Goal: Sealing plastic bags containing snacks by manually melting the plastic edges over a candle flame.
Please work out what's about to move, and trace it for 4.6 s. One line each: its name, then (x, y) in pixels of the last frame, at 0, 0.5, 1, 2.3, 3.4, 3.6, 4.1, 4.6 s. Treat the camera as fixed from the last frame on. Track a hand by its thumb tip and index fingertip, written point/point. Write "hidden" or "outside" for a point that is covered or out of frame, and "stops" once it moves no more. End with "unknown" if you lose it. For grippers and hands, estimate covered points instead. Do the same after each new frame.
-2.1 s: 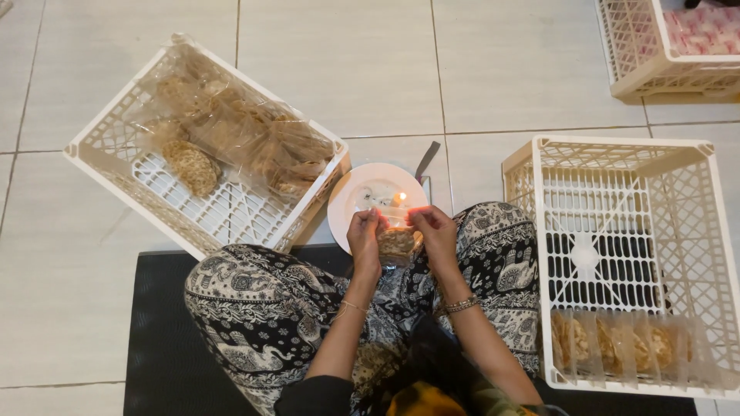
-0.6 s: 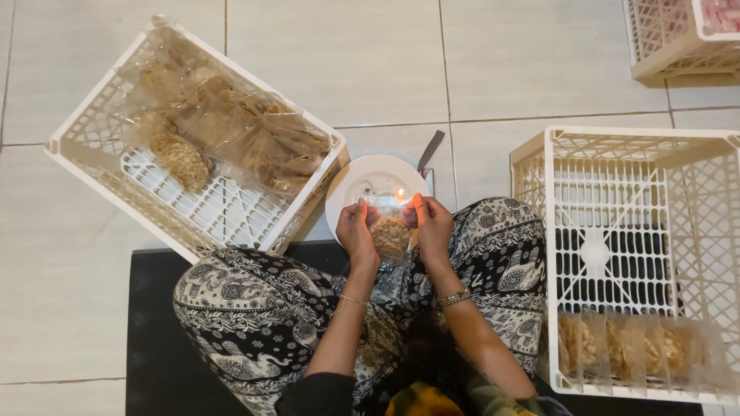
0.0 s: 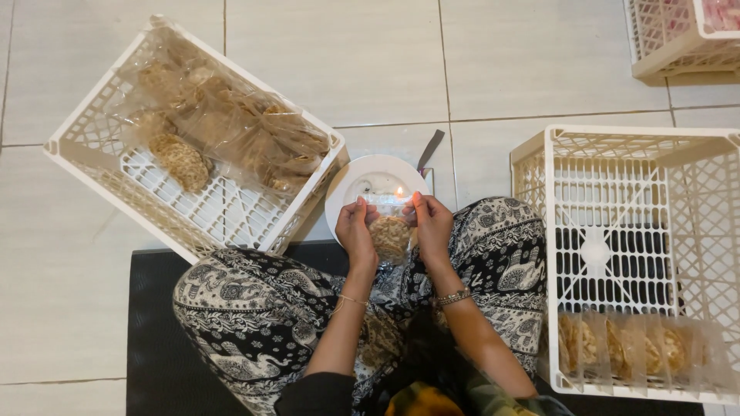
right hand: (419, 193)/(408, 203) (422, 193)/(412, 203) (426, 193)/(415, 204) (408, 205)/(406, 207) (403, 207)/(407, 207) (412, 200)/(408, 198) (418, 197)/(410, 207) (420, 196)/(411, 206)

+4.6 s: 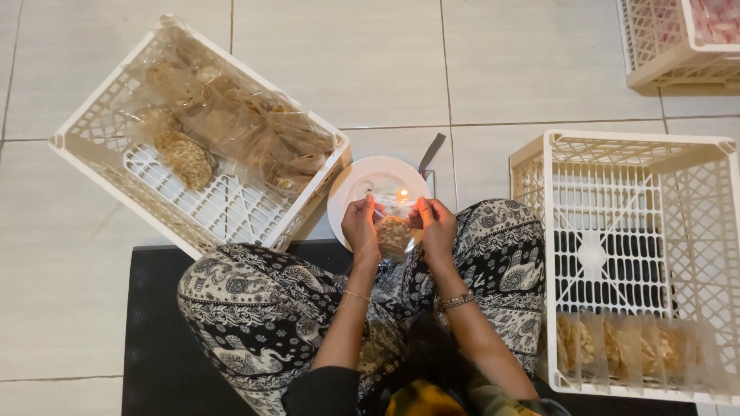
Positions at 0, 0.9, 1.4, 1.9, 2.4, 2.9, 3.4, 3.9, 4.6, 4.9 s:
left hand: (367, 197)/(372, 203) (374, 195)/(379, 201) (379, 194)/(383, 202) (378, 196)/(382, 205) (378, 200)/(382, 211) (385, 203)/(387, 211) (391, 208)/(392, 217) (396, 210)/(396, 220) (376, 199)/(379, 208) (376, 197)/(379, 205)
right hand: (423, 198)/(414, 208) (431, 196)/(421, 207) (435, 197)/(425, 208) (427, 198)/(424, 197) (403, 214)/(406, 212) (397, 222)/(405, 206) (396, 224)/(402, 206) (401, 220)/(410, 200) (406, 212)/(407, 208) (411, 207)/(407, 214)

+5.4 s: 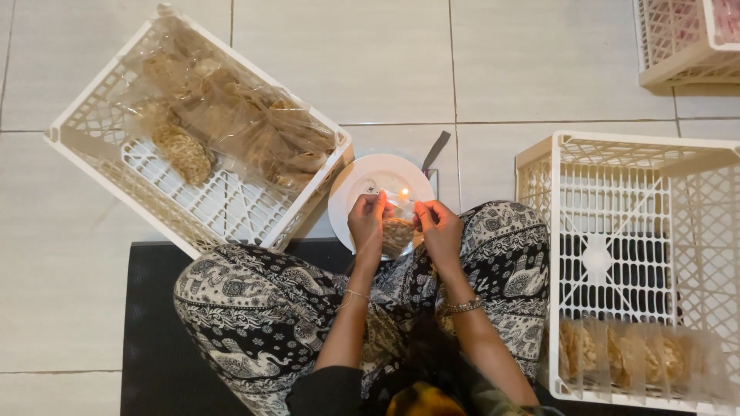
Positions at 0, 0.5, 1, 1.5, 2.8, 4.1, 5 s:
left hand: (382, 192)/(386, 202) (383, 192)/(387, 202) (384, 192)/(387, 201) (388, 193)/(391, 202) (398, 211)/(398, 222) (398, 214)/(400, 221) (389, 201)/(391, 208)
right hand: (419, 204)/(414, 214) (420, 203)/(415, 213) (423, 202)/(417, 213) (426, 204)/(420, 214) (406, 223)/(404, 221) (404, 217)/(405, 209) (414, 213)/(415, 220)

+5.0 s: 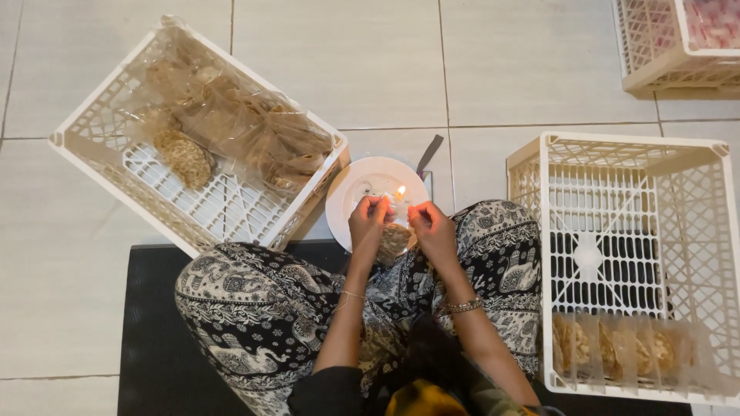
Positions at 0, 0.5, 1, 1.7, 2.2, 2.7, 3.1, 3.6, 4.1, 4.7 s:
left hand: (386, 200)/(388, 207) (389, 199)/(392, 204) (390, 198)/(393, 205) (393, 199)/(397, 207) (394, 199)/(398, 208) (396, 202)/(400, 210) (393, 199)/(397, 207) (388, 197)/(391, 204) (389, 200)/(391, 205) (402, 209)/(403, 219)

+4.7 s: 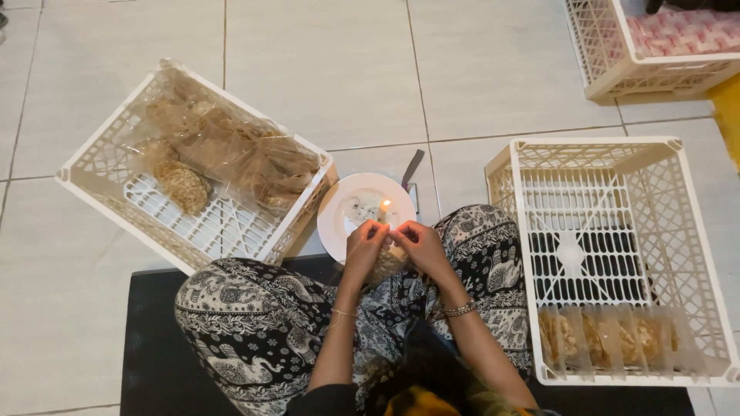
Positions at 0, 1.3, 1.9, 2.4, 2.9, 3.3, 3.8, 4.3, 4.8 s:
left hand: (389, 227)/(391, 237) (396, 231)/(396, 240) (396, 231)/(396, 239) (397, 232)/(398, 240) (397, 233)/(397, 241) (394, 232)/(395, 239) (391, 230)/(392, 238) (383, 225)/(386, 232) (374, 219)/(379, 227)
right hand: (391, 236)/(392, 239) (394, 229)/(396, 224) (395, 230)/(406, 210) (398, 229)/(405, 212) (392, 231)/(396, 224) (397, 231)/(399, 233) (397, 233)/(400, 242) stops

